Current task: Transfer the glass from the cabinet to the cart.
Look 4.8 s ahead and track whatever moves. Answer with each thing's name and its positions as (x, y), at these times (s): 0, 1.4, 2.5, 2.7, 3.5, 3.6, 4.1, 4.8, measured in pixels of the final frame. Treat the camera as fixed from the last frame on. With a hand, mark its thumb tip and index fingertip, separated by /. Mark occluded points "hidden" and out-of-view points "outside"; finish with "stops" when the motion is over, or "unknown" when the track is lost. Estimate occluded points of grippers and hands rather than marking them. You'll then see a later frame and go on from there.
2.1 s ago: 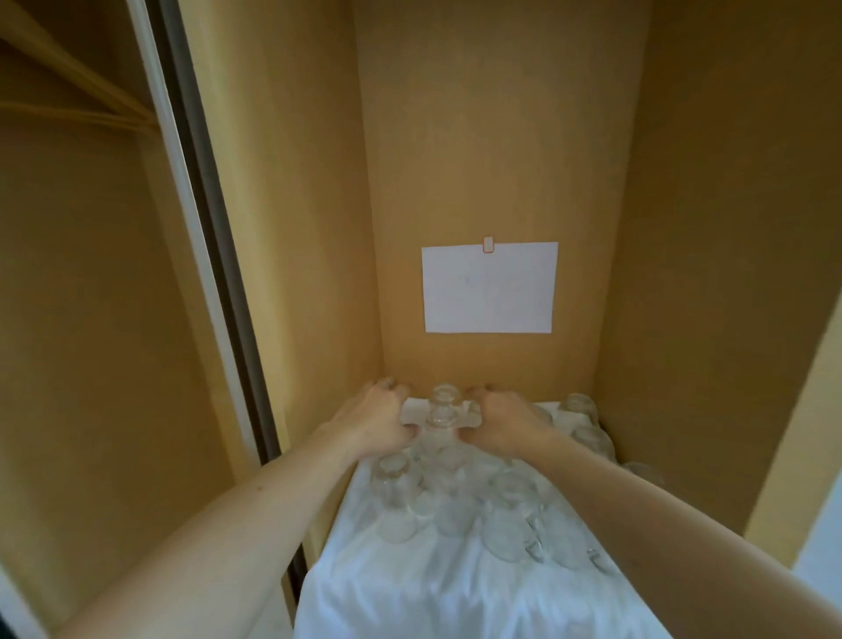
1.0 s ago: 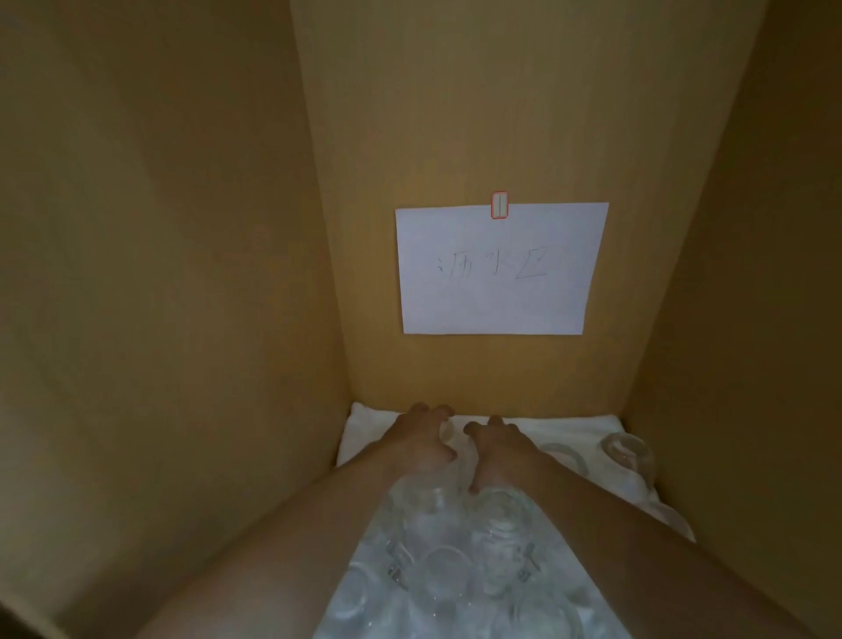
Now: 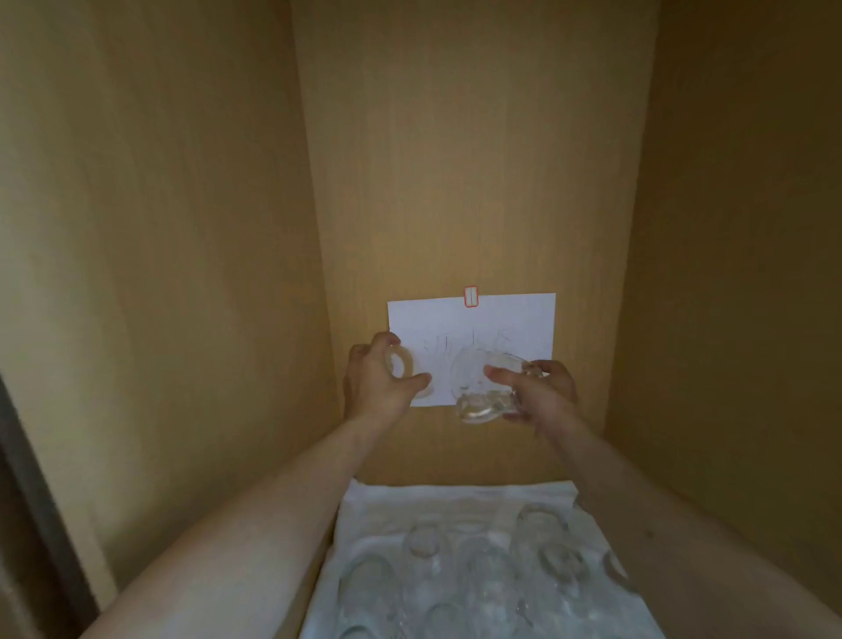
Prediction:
tall clear glass tumbler: (409, 368) (461, 474) hidden hidden hidden hidden hidden hidden
dimpled glass mug with handle: (492, 382) (669, 492) hidden hidden hidden hidden hidden hidden
left hand: (430, 377)/(401, 343) (564, 524)/(460, 416) unknown
right hand: (486, 370)/(517, 368) (660, 489)/(607, 444) unknown

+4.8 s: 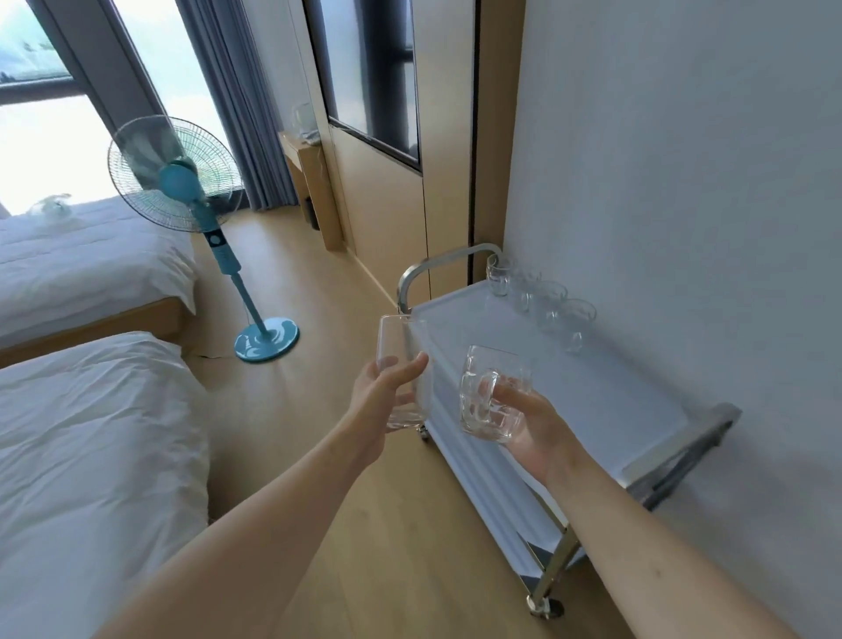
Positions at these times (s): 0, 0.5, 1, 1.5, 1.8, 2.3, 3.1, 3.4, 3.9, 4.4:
tall clear glass tumbler: (404, 373) (431, 348) (446, 332) (497, 330) (526, 328) (542, 339) (542, 339) (541, 337) (543, 332) (532, 320)
dimpled glass mug with handle: (493, 394) (503, 388) (500, 394) (546, 402) (570, 392) (587, 386) (599, 382) (609, 368) (610, 359) (617, 357)
left hand: (430, 356)/(406, 358) (452, 336)/(434, 340) (458, 325)/(453, 327) (511, 324)/(503, 329) (540, 324)/(526, 329) (556, 344)/(543, 337) (554, 345)/(543, 337) (554, 346)/(541, 333) (554, 341)/(544, 331) (541, 327)/(537, 320)
right hand: (485, 386)/(471, 384) (484, 368)/(483, 368) (469, 357)/(487, 373) (525, 370)/(537, 382) (543, 366)/(583, 374) (562, 378)/(604, 364) (574, 372)/(613, 357) (586, 359)/(624, 347) (587, 349)/(626, 339) (585, 349)/(642, 346)

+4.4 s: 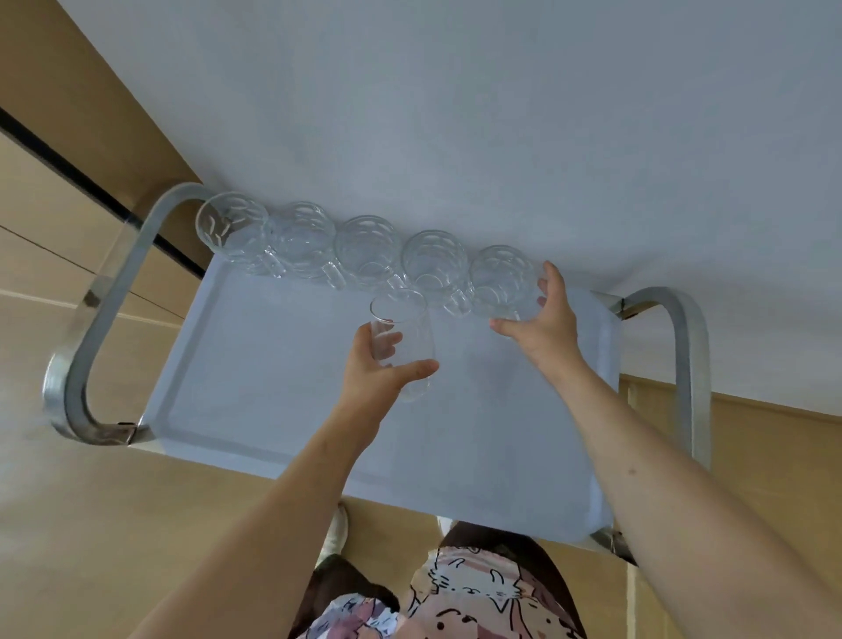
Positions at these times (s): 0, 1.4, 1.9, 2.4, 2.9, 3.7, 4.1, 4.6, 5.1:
tall clear glass tumbler: (401, 345) outside outside (356, 519) (373, 466) (348, 396) (360, 351) (359, 355) (355, 330)
left hand: (437, 365)/(398, 327) outside/(269, 630) outside/(313, 597) (379, 527)/(355, 500) (393, 475)/(369, 441) (369, 405)/(342, 375) (381, 362)/(342, 327) (370, 360)/(355, 346) (363, 338)/(336, 321)
right hand: (488, 321)/(545, 264) outside/(420, 570) (384, 598)/(407, 543) (401, 493)/(421, 460) (408, 478)/(419, 453) (382, 411)/(391, 390) stops

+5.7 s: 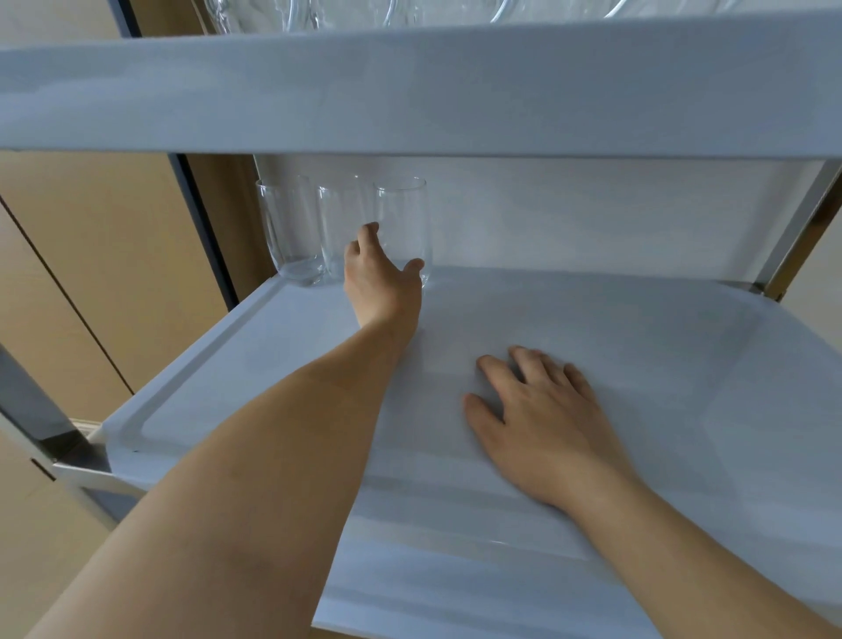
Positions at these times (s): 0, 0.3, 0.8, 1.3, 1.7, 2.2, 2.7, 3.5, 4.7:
left hand: (416, 261)/(376, 227) (417, 258)/(380, 226) (403, 271)/(354, 243) (418, 352)/(380, 316) (529, 481)/(418, 318) unknown
right hand: (473, 390)/(477, 363) (472, 390)/(477, 364) (474, 389)/(477, 358) (478, 418)/(504, 374) outside/(720, 472) unknown

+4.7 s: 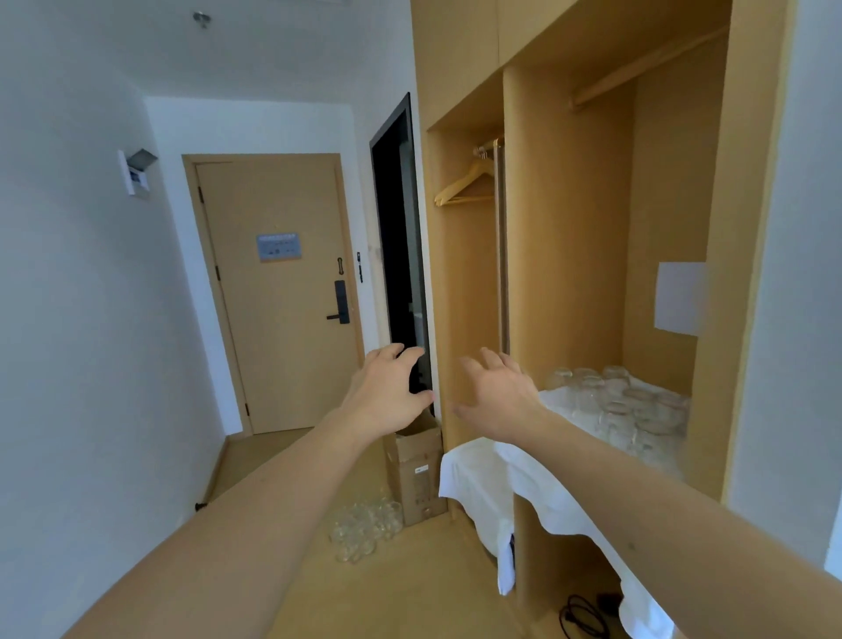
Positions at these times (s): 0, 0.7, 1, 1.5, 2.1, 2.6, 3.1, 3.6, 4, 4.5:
dimpled glass mug with handle: hidden hidden hidden (693, 409) (693, 409) (693, 409) (693, 409) (702, 412) (695, 380) (652, 291)
tall clear glass tumbler: hidden hidden hidden (744, 416) (744, 416) (744, 416) (744, 416) (746, 413) (742, 402) (715, 326)
left hand: (434, 388)/(419, 342) (439, 350)/(436, 318) (478, 349)/(477, 321) (548, 353)/(548, 332) (597, 354)/(604, 336) (621, 360)/(639, 343) (668, 391)/(702, 384) (677, 414)/(719, 410) (679, 391)/(709, 371) (655, 291)/(646, 284)
right hand: (450, 401)/(463, 357) (450, 374)/(472, 347) (493, 371)/(514, 348) (555, 373)/(574, 353) (605, 368)/(632, 357) (653, 374)/(680, 371) (703, 399)/(736, 385) (720, 418)/(742, 400) (711, 405)/(746, 391) (684, 333)/(726, 315)

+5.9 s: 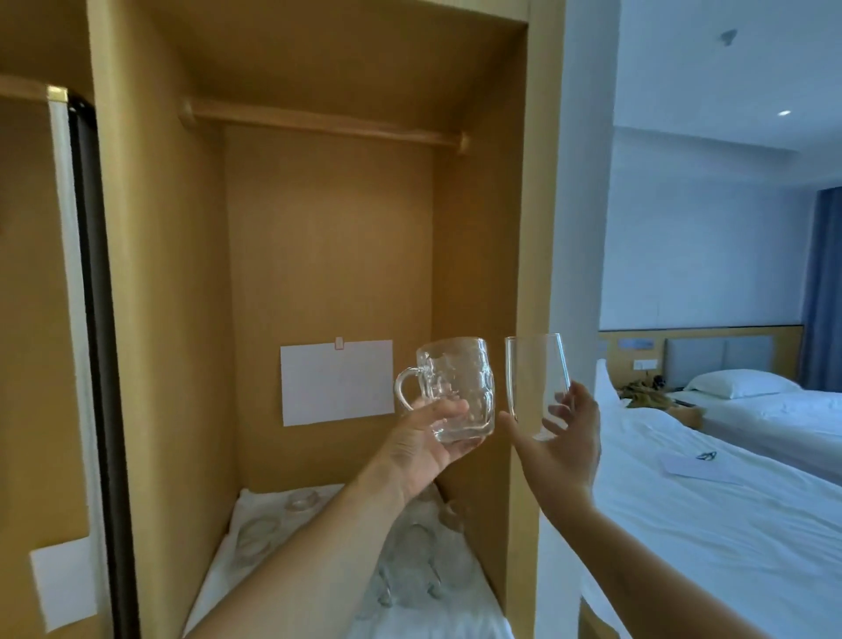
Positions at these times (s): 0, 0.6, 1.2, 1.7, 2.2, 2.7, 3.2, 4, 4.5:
dimpled glass mug with handle: (454, 389) (684, 431) outside outside outside outside outside hidden hidden
tall clear glass tumbler: (538, 385) (830, 455) outside outside outside outside hidden hidden hidden
left hand: (475, 413)/(464, 395) (739, 463)/(702, 432) outside outside outside outside outside unknown
right hand: (498, 412)/(565, 379) (778, 489)/outside outside outside outside unknown

